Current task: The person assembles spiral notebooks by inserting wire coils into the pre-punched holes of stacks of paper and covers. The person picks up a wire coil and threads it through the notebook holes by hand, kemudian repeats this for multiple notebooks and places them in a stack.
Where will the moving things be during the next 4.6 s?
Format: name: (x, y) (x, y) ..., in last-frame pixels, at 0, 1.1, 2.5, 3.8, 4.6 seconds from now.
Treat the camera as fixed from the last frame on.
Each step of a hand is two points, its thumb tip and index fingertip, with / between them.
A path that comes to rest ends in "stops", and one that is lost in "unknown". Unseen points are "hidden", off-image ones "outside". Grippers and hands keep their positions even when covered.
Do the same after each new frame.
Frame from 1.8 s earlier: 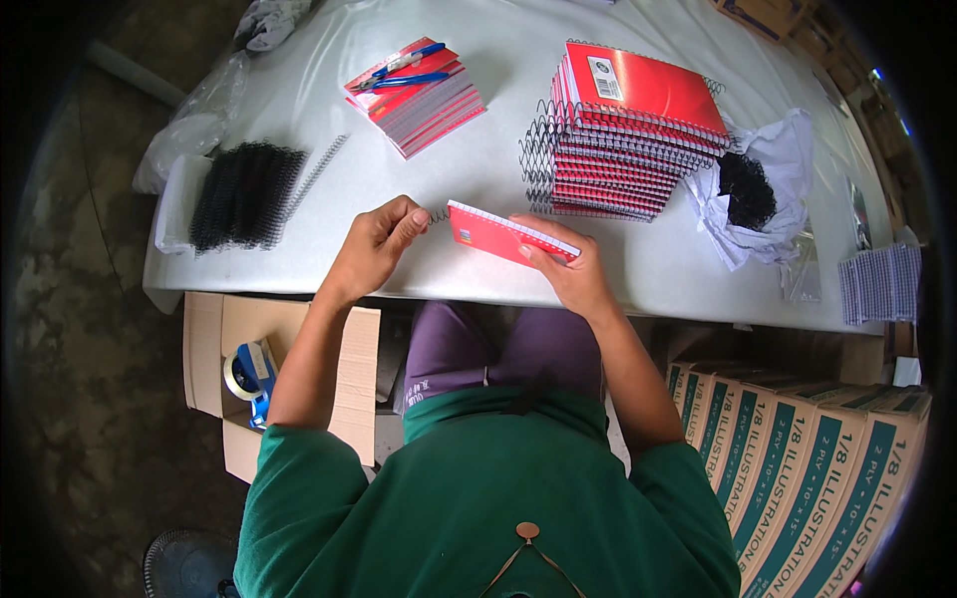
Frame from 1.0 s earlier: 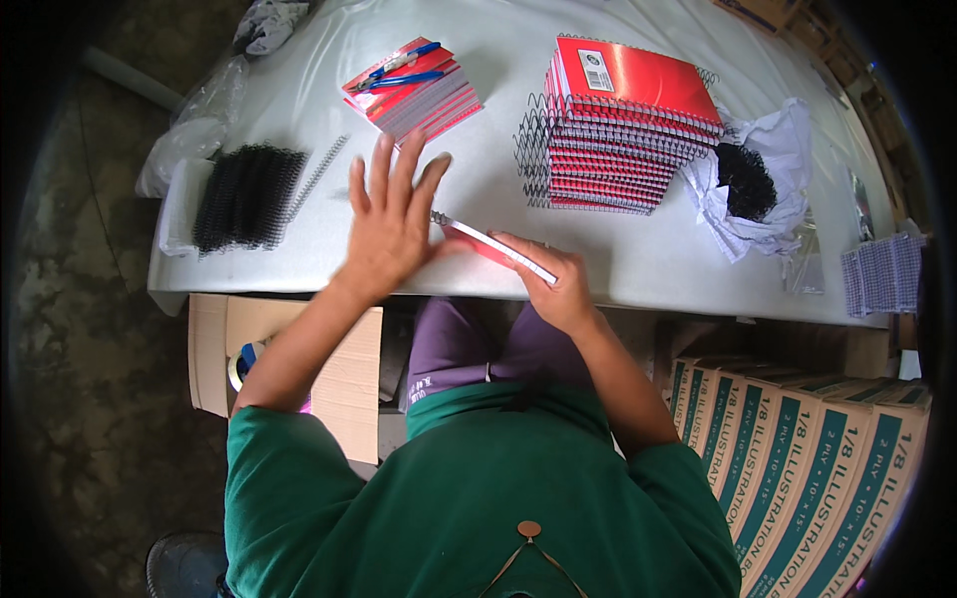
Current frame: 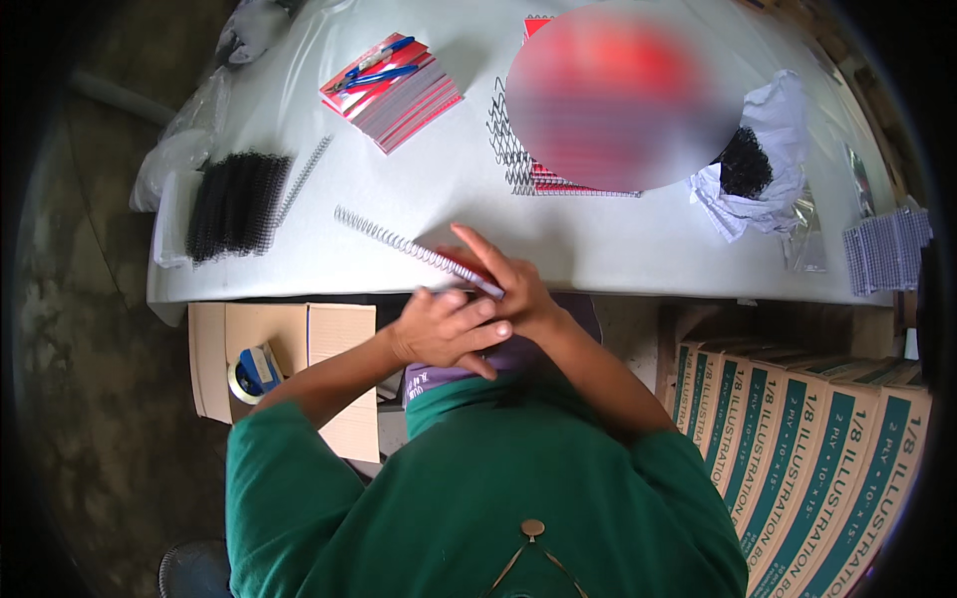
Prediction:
red notebook: (464, 269) (486, 245) (600, 30) stops
red notebook: hidden hidden hidden (425, 223) (456, 229)
black wire coil: (411, 247) (413, 236) outside stops
black wire coil: (304, 179) (304, 179) (304, 179) (304, 179) (364, 223)
left hand: (478, 356)/(485, 278) (484, 237)/(474, 185) (361, 107)/(339, 85) (403, 236)/(406, 227) (370, 226)/(380, 200)
right hand: (462, 275)/(460, 210) (478, 242)/(502, 173) (726, 179)/(740, 136) (448, 272)/(450, 263) (475, 235)/(459, 210)

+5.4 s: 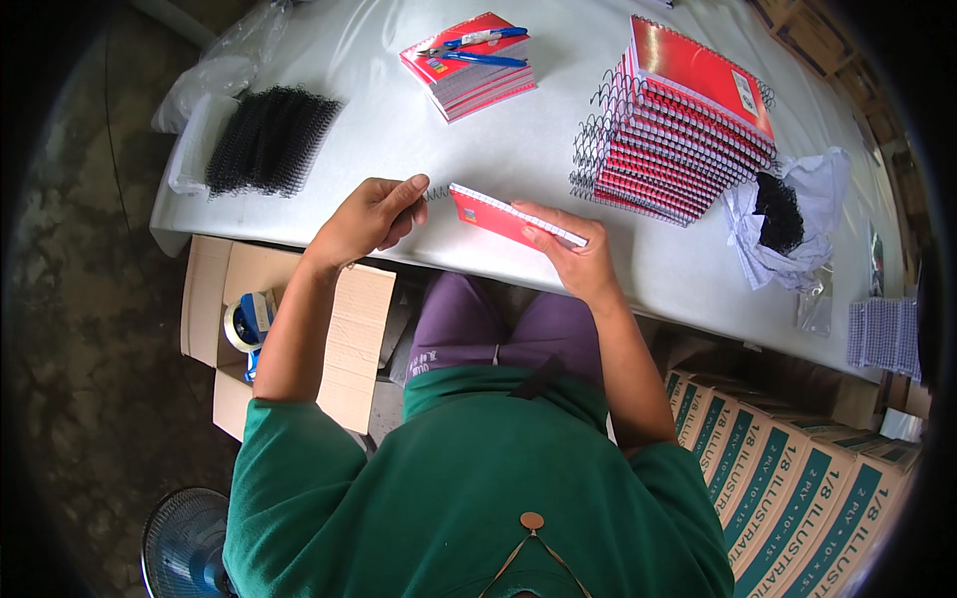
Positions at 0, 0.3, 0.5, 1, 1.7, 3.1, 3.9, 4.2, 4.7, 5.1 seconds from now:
red notebook: (513, 220) (513, 223) (511, 224) (492, 254) (499, 254) (693, 145) (707, 78) stops
red notebook: hidden hidden hidden hidden hidden hidden hidden hidden (477, 175) (492, 192)
black wire coil: (422, 197) (410, 188) (421, 195) (385, 194) (452, 225) (697, 143) (705, 106) hidden hidden hidden
left hand: (426, 178)/(417, 225) (441, 208)/(436, 181) (450, 221)/(453, 159) (472, 282)/(416, 198) (503, 325)/(493, 228) (593, 130)/(603, 84) (477, 52)/(464, 23) (439, 89)/(434, 79) (376, 156)/(381, 142) (348, 131)/(331, 127)
right hand: (528, 231)/(516, 205) (526, 232)/(514, 206) (525, 236)/(514, 206) (504, 262)/(490, 235) (494, 257)/(497, 208) (732, 190)/(750, 163) (788, 204)/(818, 177) (625, 240)/(641, 189) (556, 177)/(535, 164) (515, 207)/(517, 186)

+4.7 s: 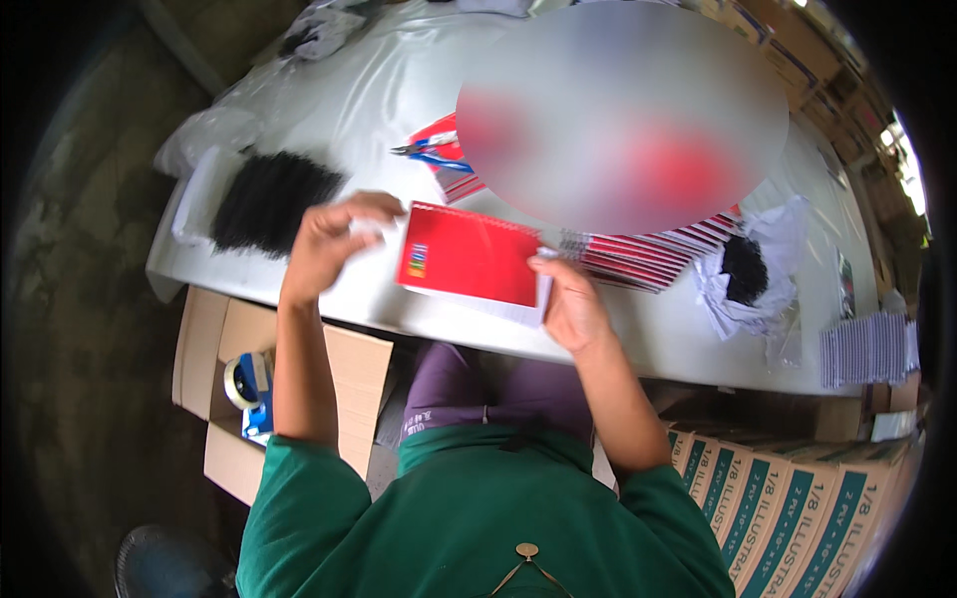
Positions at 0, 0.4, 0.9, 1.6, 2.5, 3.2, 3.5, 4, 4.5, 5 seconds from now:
red notebook: (471, 259) (483, 272) (495, 275) (496, 276) (489, 297) (483, 331) (479, 340) (466, 305) (485, 322) (483, 320)
black wire coil: hidden (327, 206) (418, 251) (396, 272) (394, 243) (394, 282) (401, 294) (453, 290) (447, 288) (446, 280)
left hand: (386, 242)/(390, 228) (348, 206)/(331, 200) (429, 250)/(424, 240) (424, 234)/(406, 276) (473, 362)/(452, 282) (461, 358)/(417, 286) (466, 379)/(438, 293) (480, 410)/(483, 324) (499, 333)/(512, 309) (497, 317)/(510, 301)
right hand: (541, 260)/(522, 247) (504, 286)/(505, 266) (506, 285)/(500, 256) (508, 287)/(504, 265) (503, 312)/(494, 285) (490, 336)/(481, 311) (480, 339)/(468, 315) (479, 334)/(477, 293) (473, 320)/(468, 305) (471, 311)/(466, 296)

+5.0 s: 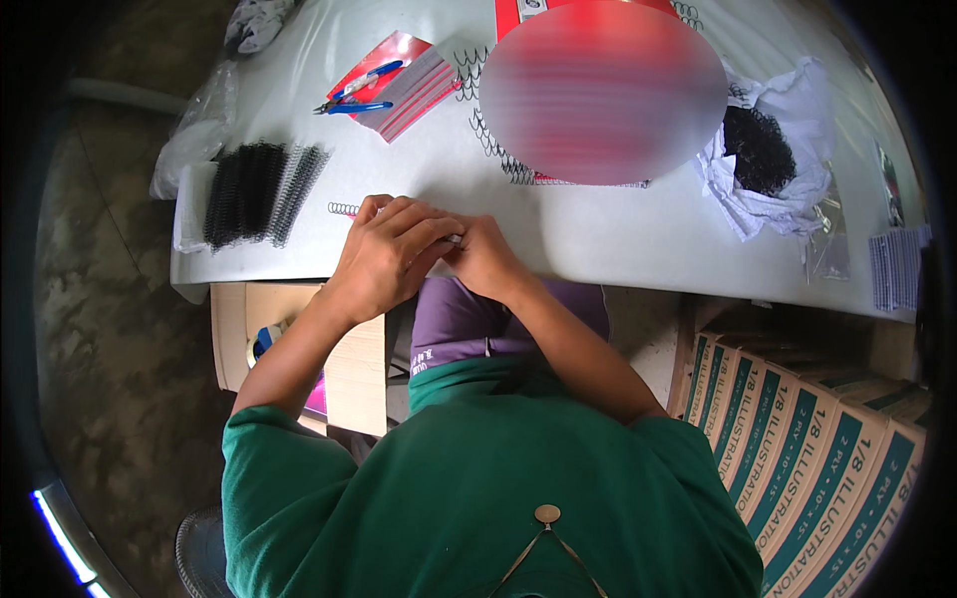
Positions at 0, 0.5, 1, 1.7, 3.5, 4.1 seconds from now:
red notebook: (446, 251) (453, 257) (455, 157) (591, 26) (616, 23) (616, 23)
red notebook: hidden hidden hidden hidden (446, 100) (437, 229)
black wire coil: (392, 220) (390, 247) (461, 114) outside outside outside
stack of unbound red notebooks: (392, 85) (392, 85) (392, 85) (392, 85) (451, 112) (456, 121)
left hand: (445, 247)/(453, 228) (456, 254)/(446, 243) (421, 177)/(302, 135) (531, 17)/(502, 31) (379, 109)/(377, 109) (329, 183)/(314, 166)
right hand: (432, 244)/(424, 230) (441, 256)/(420, 242) (522, 187)/(536, 131) (684, 39)/(692, 47) (453, 199)/(433, 147) (456, 242)/(446, 224)

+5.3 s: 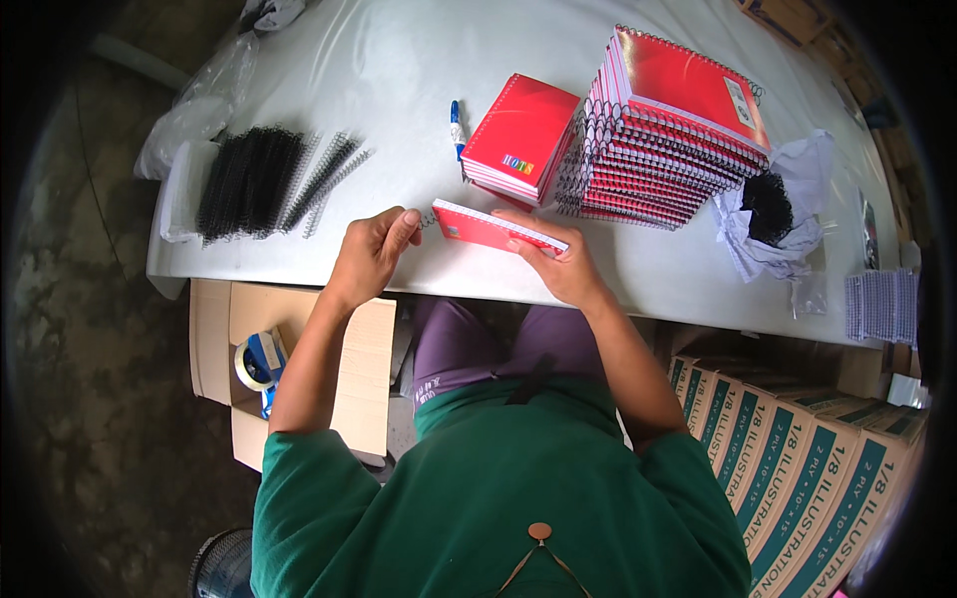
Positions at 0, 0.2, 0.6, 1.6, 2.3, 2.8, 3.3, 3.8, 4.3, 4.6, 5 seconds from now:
red notebook: (498, 229) (497, 232) (494, 234) (483, 292) (473, 277) (499, 253) (586, 241) (675, 82) hidden hidden hidden
red notebook: (520, 129) (520, 129) (520, 129) (520, 129) (520, 129) (520, 129) (520, 129) (520, 129) (509, 194) (487, 262) (508, 236)
black wire coil: (419, 221) (389, 235) (402, 210) (391, 257) (404, 245) (435, 231) (583, 217) (668, 114) hidden hidden hidden
left hand: (415, 212)/(409, 242) (406, 185)/(402, 239) (430, 230)/(433, 191) (477, 336)/(442, 267) (497, 321)/(474, 241) (506, 263)/(522, 240) (616, 246)/(642, 204) (625, 71)/(608, 71) (448, 245)/(499, 199) (363, 212)/(359, 171) (330, 151)/(326, 135)
right hand: (513, 244)/(498, 215) (512, 246)/(496, 220) (509, 250)/(494, 222) (493, 290)/(467, 263) (472, 278)/(474, 212) (484, 260)/(500, 192) (624, 254)/(664, 197) (767, 132)/(767, 102) (623, 257)/(586, 236) (531, 270)/(513, 253) (530, 246)/(527, 224)

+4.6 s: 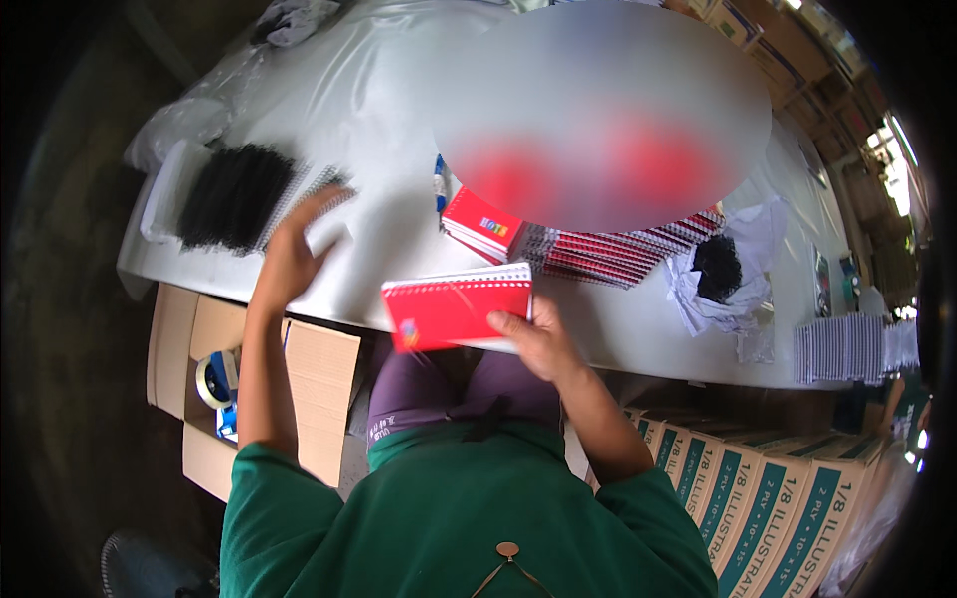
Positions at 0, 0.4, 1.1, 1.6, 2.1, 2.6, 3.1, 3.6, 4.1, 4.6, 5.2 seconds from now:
red notebook: (456, 308) (477, 285) (483, 274) (481, 280) (472, 287) (476, 291) (458, 322) (464, 334) (438, 305) (469, 307) (478, 314)
black wire coil: hidden (316, 171) (409, 259) (391, 250) (383, 260) (400, 246) (395, 283) (393, 287) (414, 286) (432, 281) (430, 286)
left hand: (345, 248)/(347, 209) (321, 185)/(319, 168) (411, 244)/(399, 284) (426, 254)/(420, 245) (418, 260)/(415, 257) (422, 273)/(425, 260) (434, 328)/(374, 239) (446, 379)/(444, 312) (460, 379)/(447, 309) (479, 321)/(495, 297) (484, 310)/(494, 297)
right hand: (494, 318)/(478, 302) (494, 297)/(493, 277) (495, 289)/(483, 264) (492, 294)/(482, 267) (484, 299)/(477, 271) (485, 301)/(478, 272) (478, 326)/(462, 298) (461, 330)/(448, 299) (437, 330)/(425, 294) (448, 315)/(444, 290) (455, 307)/(456, 300)

